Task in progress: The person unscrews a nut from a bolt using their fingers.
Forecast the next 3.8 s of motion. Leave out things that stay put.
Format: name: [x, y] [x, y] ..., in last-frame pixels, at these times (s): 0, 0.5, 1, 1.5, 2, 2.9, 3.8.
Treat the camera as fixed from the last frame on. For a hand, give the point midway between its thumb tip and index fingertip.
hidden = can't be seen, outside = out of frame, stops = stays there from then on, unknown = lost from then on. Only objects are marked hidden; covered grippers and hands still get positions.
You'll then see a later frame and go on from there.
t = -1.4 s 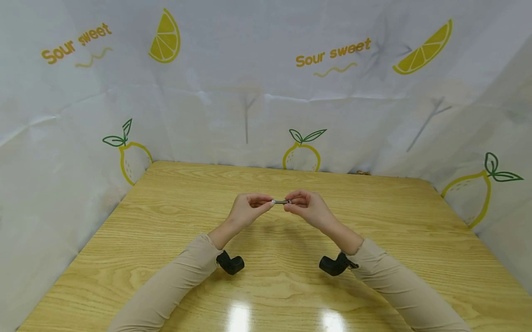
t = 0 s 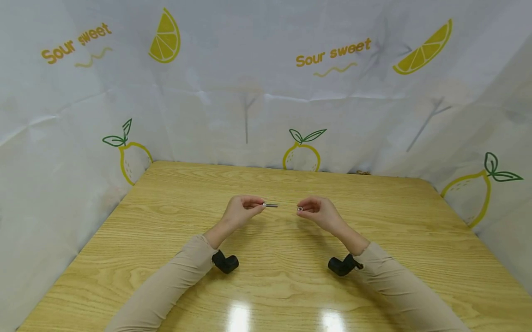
silver metal bolt: [270, 205] [267, 208] [266, 210] [265, 213] [265, 215] [261, 220] [260, 221]
small silver nut: [300, 208] [301, 216] [300, 218] stops
left hand: [271, 205] [268, 209] [267, 210] [267, 213] [267, 215] [263, 220] [262, 223]
right hand: [304, 211] [306, 217] [306, 219] [305, 222] stops

